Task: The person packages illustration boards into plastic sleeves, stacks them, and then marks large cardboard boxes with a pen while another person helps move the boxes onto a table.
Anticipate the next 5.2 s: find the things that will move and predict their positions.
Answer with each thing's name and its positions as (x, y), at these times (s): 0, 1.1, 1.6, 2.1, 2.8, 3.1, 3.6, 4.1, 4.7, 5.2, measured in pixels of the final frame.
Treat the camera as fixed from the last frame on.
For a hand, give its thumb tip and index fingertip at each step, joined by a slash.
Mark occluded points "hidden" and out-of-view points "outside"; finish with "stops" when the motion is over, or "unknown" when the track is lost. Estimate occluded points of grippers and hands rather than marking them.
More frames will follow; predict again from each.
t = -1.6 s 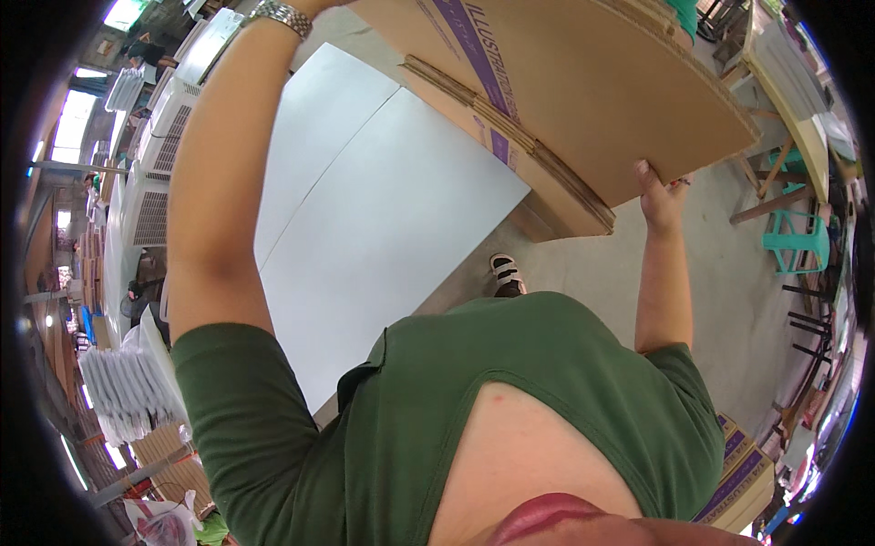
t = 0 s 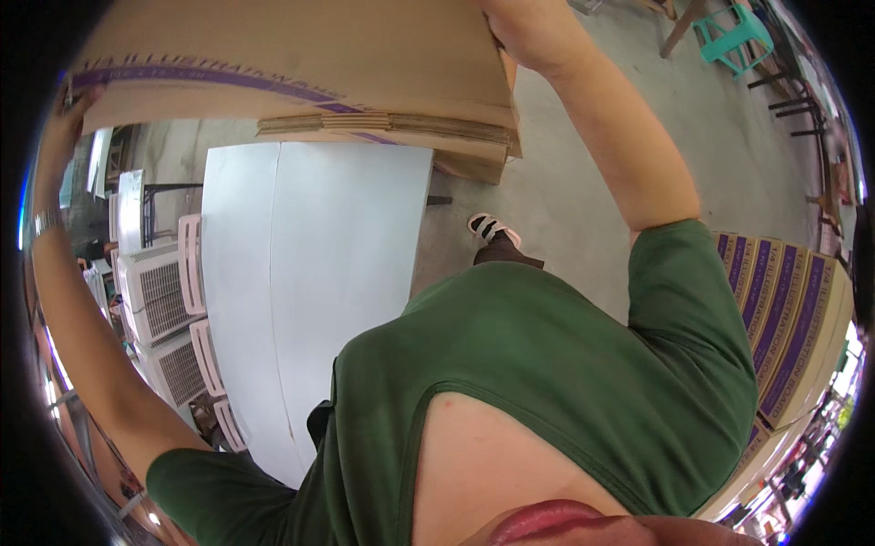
bunch of flattened cardboard boxes with purple print: (301, 55) (323, 45) (294, 73) (255, 435) (361, 352) (366, 347) (362, 350) (356, 356) (354, 358) (361, 356)
red and black pens: hidden (534, 112) outside (372, 195) (317, 252) (320, 260) (316, 281) (309, 259) (331, 321) (351, 328)
right hand: outside (506, 111)/(504, 96) unknown

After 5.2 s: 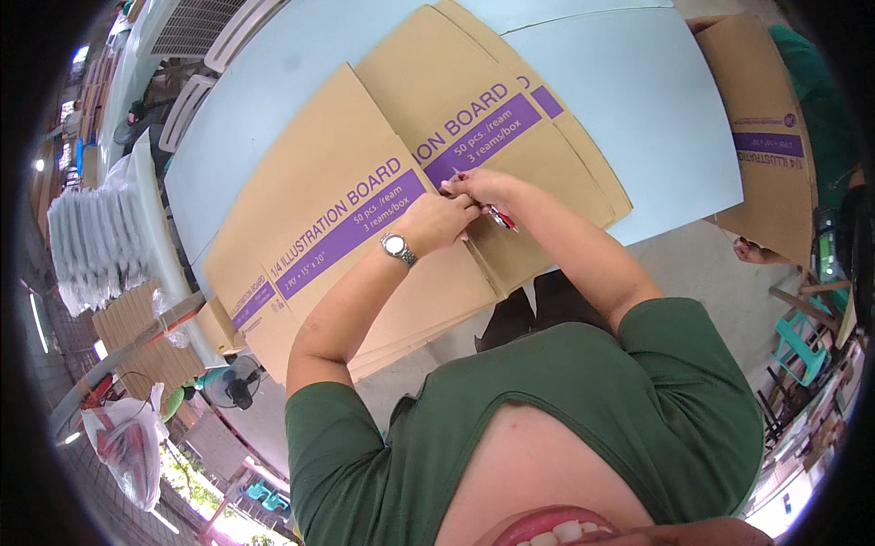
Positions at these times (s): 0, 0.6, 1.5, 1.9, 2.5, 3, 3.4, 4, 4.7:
red and black pens: (489, 209) (457, 161) (457, 193) stops
small blue stamp: hidden hidden hidden hidden (434, 194) (446, 138) (365, 106) (421, 79) (497, 37)
left hand: (468, 238)/(470, 217) (468, 245)/(464, 213) (458, 192)/(433, 161) (467, 199)/(448, 171) (385, 179)/(396, 157) (423, 177)/(405, 158) (422, 181)/(403, 163) (429, 181)/(411, 162) (418, 187)/(400, 170)
right hand: (444, 191)/(446, 201) (451, 162)/(460, 170) (477, 125)/(480, 105) (533, 111)/(536, 99) (423, 181)/(423, 172) (424, 123)/(441, 110) (353, 112)/(366, 100) (412, 78)/(425, 74) (487, 30)/(501, 29)

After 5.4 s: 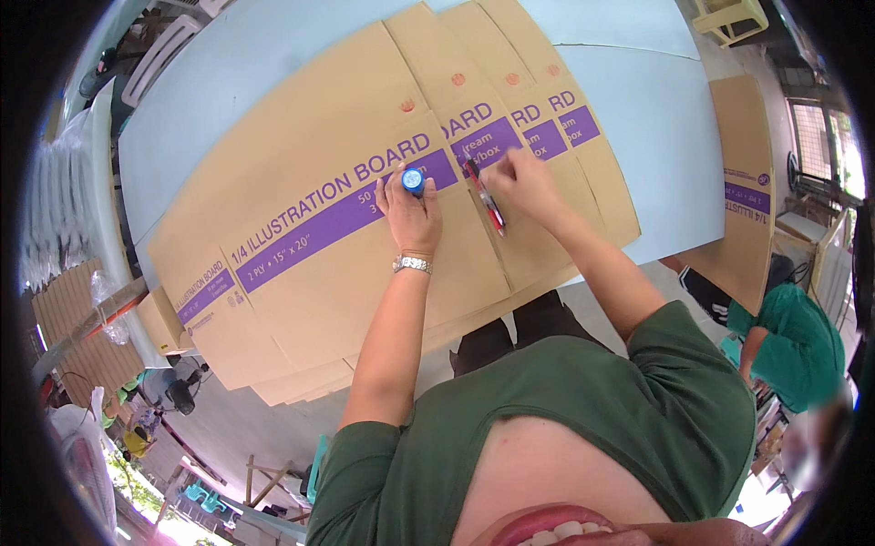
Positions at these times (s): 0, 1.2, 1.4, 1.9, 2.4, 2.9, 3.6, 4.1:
red and black pens: (485, 198) (446, 66) (432, 63) (433, 63) (439, 57) stops
right hand: (487, 180)/(498, 164) (414, 80)/(414, 72) (411, 93)/(413, 91) (412, 91)/(412, 87) (408, 78)/(409, 72) (413, 84)/(414, 77) stops

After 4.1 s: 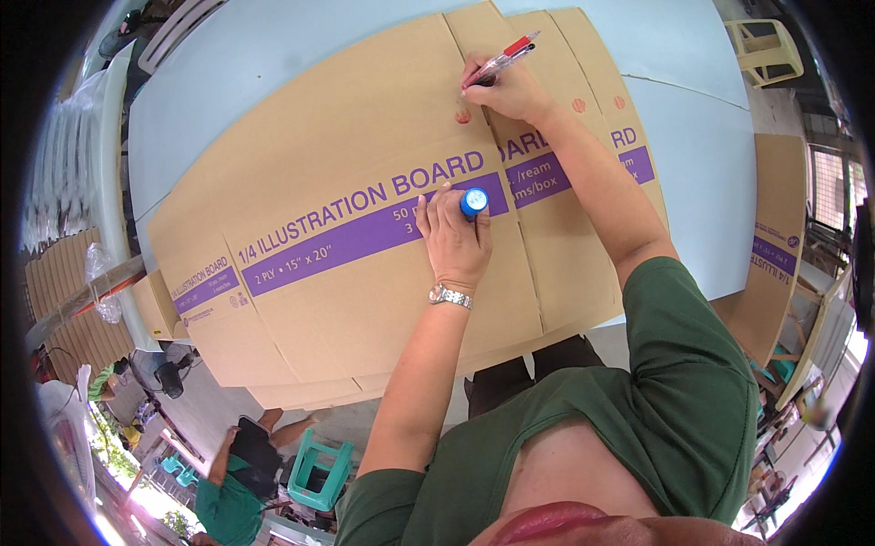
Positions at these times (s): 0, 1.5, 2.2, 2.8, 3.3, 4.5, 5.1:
red and black pens: (499, 61) (497, 62) (560, 65) (559, 69) (557, 70) (565, 66) (621, 81)
right hand: (465, 93)/(468, 85) (468, 89)/(473, 84) (523, 84)/(525, 80) (521, 83)/(525, 80) (522, 82)/(528, 80) (529, 77)/(535, 78) (584, 88)/(588, 85)

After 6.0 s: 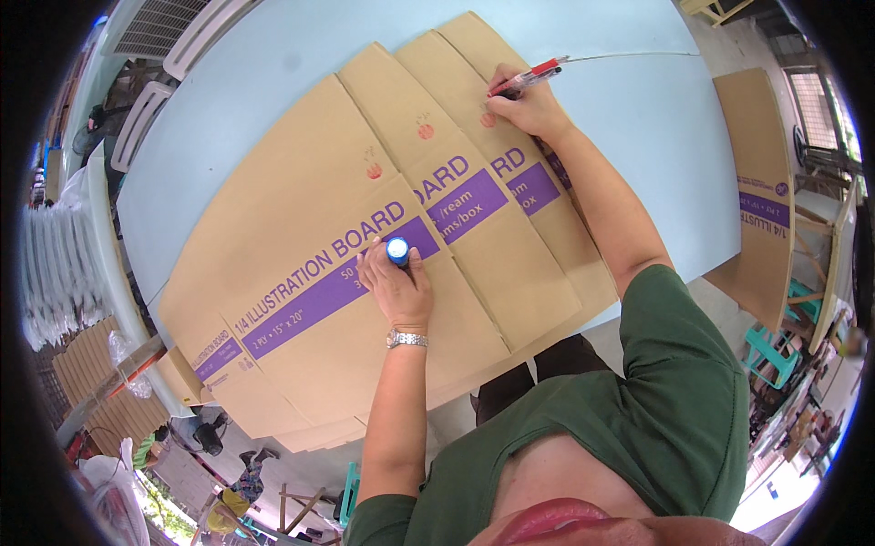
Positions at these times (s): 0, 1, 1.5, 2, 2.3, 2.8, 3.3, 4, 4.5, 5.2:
red and black pens: (526, 78) (528, 78) (534, 75) (577, 56) (563, 64) (568, 62) (568, 63) (572, 63) (571, 63) (581, 60)
right hand: (490, 102)/(496, 97) (496, 97)/(503, 96) (497, 96)/(504, 95) (530, 75)/(532, 73) (529, 83)/(534, 83) (531, 81)/(537, 82) (532, 81)/(539, 80) (534, 77)/(542, 81) (537, 76)/(544, 81) (555, 71)/(557, 72)

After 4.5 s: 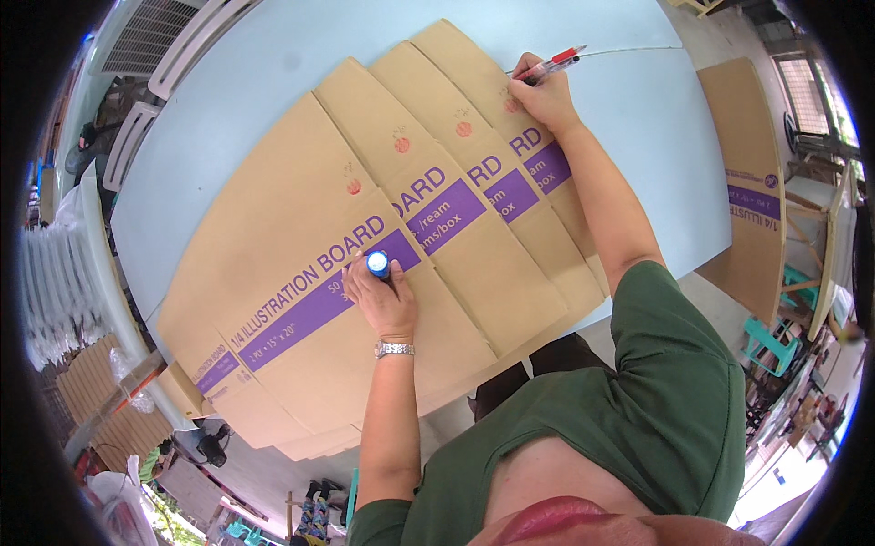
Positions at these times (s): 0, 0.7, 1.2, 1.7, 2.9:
bunch of flattened cardboard boxes with purple print: (362, 263) (362, 263) (323, 311) (313, 302) (313, 271)
red and black pens: (548, 66) (558, 61) (578, 106) (615, 97) (459, 113)
small blue stamp: (377, 263) (378, 254) (368, 211) (219, 423) (186, 421)
left hand: (395, 262)/(370, 257) (397, 252)/(370, 246) (365, 232)/(347, 228) (217, 423)/(220, 419) (182, 421)/(189, 421)
right hand: (514, 81)/(521, 86) (532, 74)/(534, 75) (575, 128)/(577, 130) (591, 112)/(604, 119) (439, 139)/(476, 142)

